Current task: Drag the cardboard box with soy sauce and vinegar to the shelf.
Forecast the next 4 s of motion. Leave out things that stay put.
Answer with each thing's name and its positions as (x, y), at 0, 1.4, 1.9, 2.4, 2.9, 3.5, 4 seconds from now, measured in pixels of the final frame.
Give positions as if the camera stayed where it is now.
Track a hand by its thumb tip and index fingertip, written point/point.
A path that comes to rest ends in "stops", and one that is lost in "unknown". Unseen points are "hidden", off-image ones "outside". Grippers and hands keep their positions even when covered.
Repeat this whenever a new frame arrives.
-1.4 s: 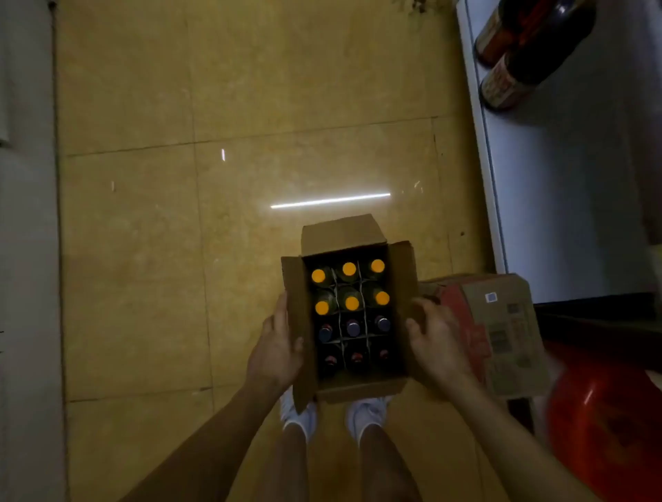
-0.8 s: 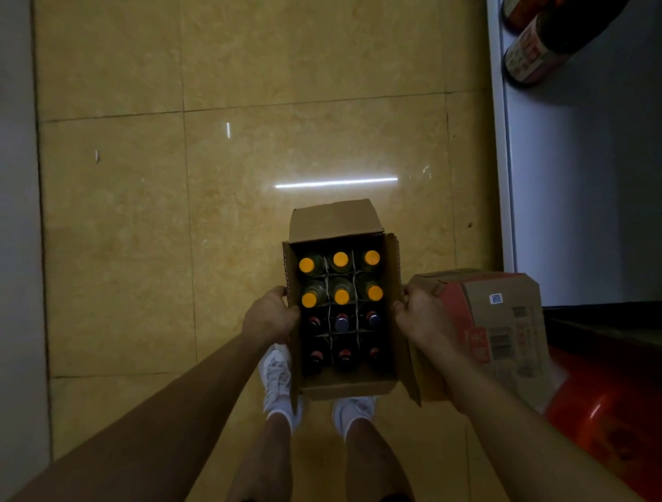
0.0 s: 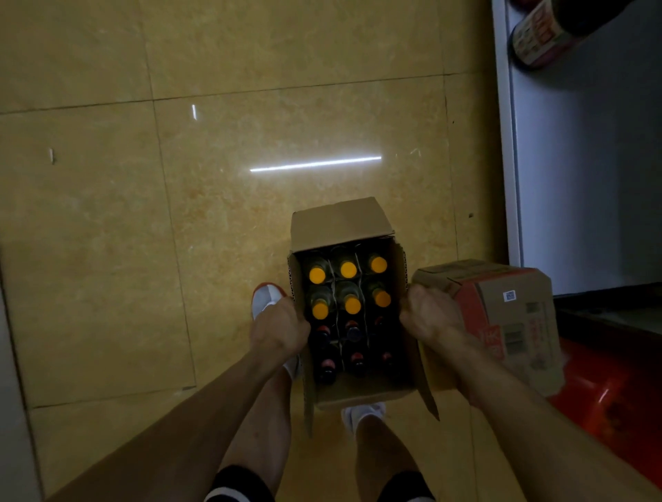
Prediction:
open cardboard box of bottles: (354, 313) (325, 183) (320, 123) (296, 48) outside outside outside
left hand: (298, 319)/(290, 318) (264, 177)/(256, 186) (255, 128)/(250, 134) (233, 41)/(229, 51) outside outside outside
right hand: (410, 307)/(412, 306) (388, 179)/(396, 174) (382, 118)/(386, 119) (363, 44)/(366, 50) outside outside outside

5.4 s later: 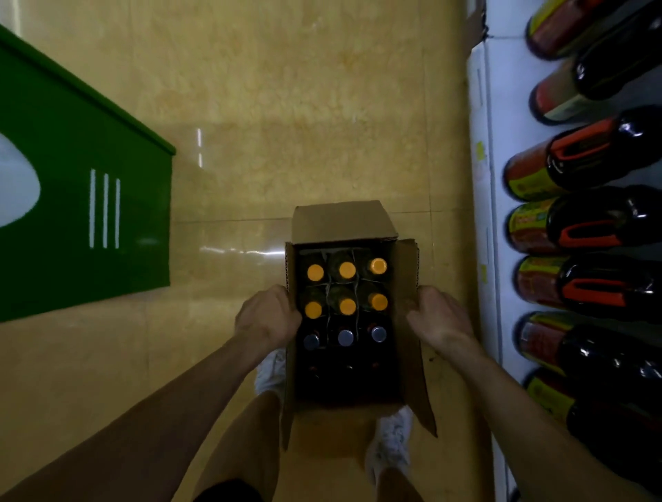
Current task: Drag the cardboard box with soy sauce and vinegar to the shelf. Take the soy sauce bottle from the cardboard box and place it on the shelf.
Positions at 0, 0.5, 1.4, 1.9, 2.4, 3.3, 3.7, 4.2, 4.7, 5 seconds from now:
open cardboard box of bottles: (346, 314) (344, 255) (341, 206) (344, 203) (344, 206) (345, 206) (339, 207) stops
soy sauce bottle with white label: (376, 368) (376, 368) (376, 368) (376, 368) (376, 368) (376, 368) (376, 368) (380, 263) (393, 276) (399, 295)
left hand: (291, 306)/(286, 313) (290, 219)/(284, 226) (289, 157)/(280, 157) (338, 255)/(328, 230) (299, 293)/(277, 250) (366, 310)/(363, 284) (372, 262)/(373, 229) (368, 264)/(383, 240) (386, 272)/(396, 227) (398, 262)/(392, 220)
right hand: (412, 305)/(416, 310) (408, 218)/(413, 223) (424, 150)/(424, 144) (402, 236)/(388, 210) (397, 285)/(408, 251) (410, 287)/(393, 268) (380, 253)/(371, 237) (375, 266)/(368, 253) (390, 249)/(403, 242) (402, 239)/(399, 214)

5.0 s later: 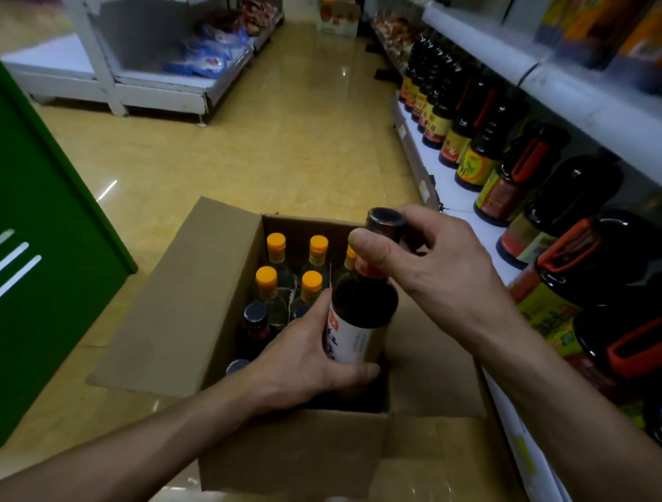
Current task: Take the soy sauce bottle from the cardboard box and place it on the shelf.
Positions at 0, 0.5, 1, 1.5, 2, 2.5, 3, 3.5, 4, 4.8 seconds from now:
soy sauce bottle with white label: (361, 308) (362, 265) (364, 239) (390, 148) hidden hidden hidden hidden hidden hidden
left hand: (375, 368)/(361, 292) (382, 313)/(349, 250) (379, 319)/(353, 206) (404, 252)/(375, 126) unknown
right hand: (364, 234)/(363, 234) (323, 291)/(375, 208) (355, 261)/(358, 183) (367, 161)/(382, 76) unknown

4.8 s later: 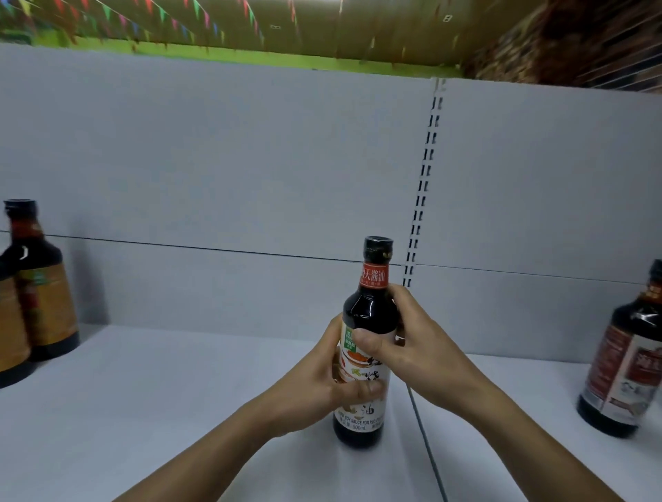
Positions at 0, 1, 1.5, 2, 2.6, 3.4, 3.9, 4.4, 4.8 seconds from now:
soy sauce bottle with white label: (367, 344) (380, 318) (376, 302) (378, 298) (380, 300) (375, 331) hidden hidden hidden
left hand: (378, 380)/(372, 308) (388, 385)/(379, 323) (382, 370)/(371, 323) (375, 366)/(375, 326) (378, 366)/(366, 325) (193, 428)/(198, 378) unknown
right hand: (354, 329)/(361, 288) (363, 365)/(381, 332) (358, 356)/(373, 335) (359, 349)/(375, 334) (359, 349)/(377, 332) (203, 442)/(185, 419) unknown

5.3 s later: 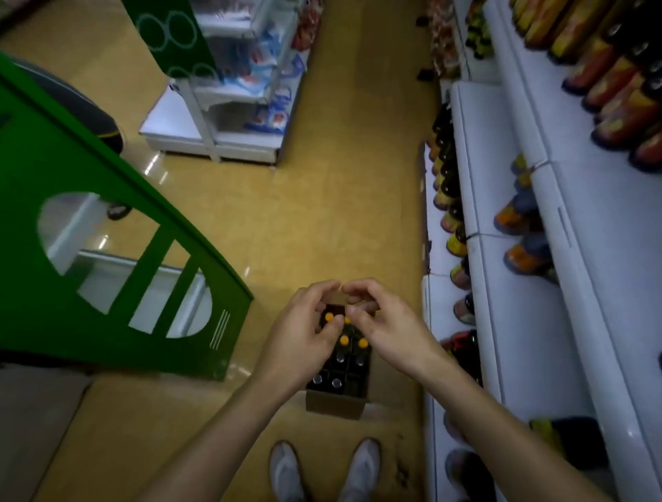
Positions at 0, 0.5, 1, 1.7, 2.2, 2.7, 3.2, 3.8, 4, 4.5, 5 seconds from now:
soy sauce bottle with white label: (337, 383) (337, 383) (337, 383) (336, 389) (339, 384) (334, 367) (337, 362) (342, 358) (342, 356) (340, 348) (361, 313)
left hand: (340, 310)/(338, 275) (327, 366)/(329, 343) (331, 373)/(339, 359) (332, 391)/(343, 371) (349, 385)/(349, 357) (347, 365)/(339, 346) (348, 365)/(339, 336) (347, 371)/(345, 352) (349, 368)/(345, 348) (346, 362)/(344, 341) (370, 339)/(366, 303)
right hand: (349, 304)/(342, 285) (340, 364)/(338, 352) (343, 382)/(334, 370) (333, 387)/(334, 376) (336, 372)/(342, 362) (337, 368)/(341, 342) (333, 362)/(338, 339) (339, 356)/(343, 332) (339, 353)/(344, 330) (342, 340)/(341, 323) (364, 294)/(364, 267)

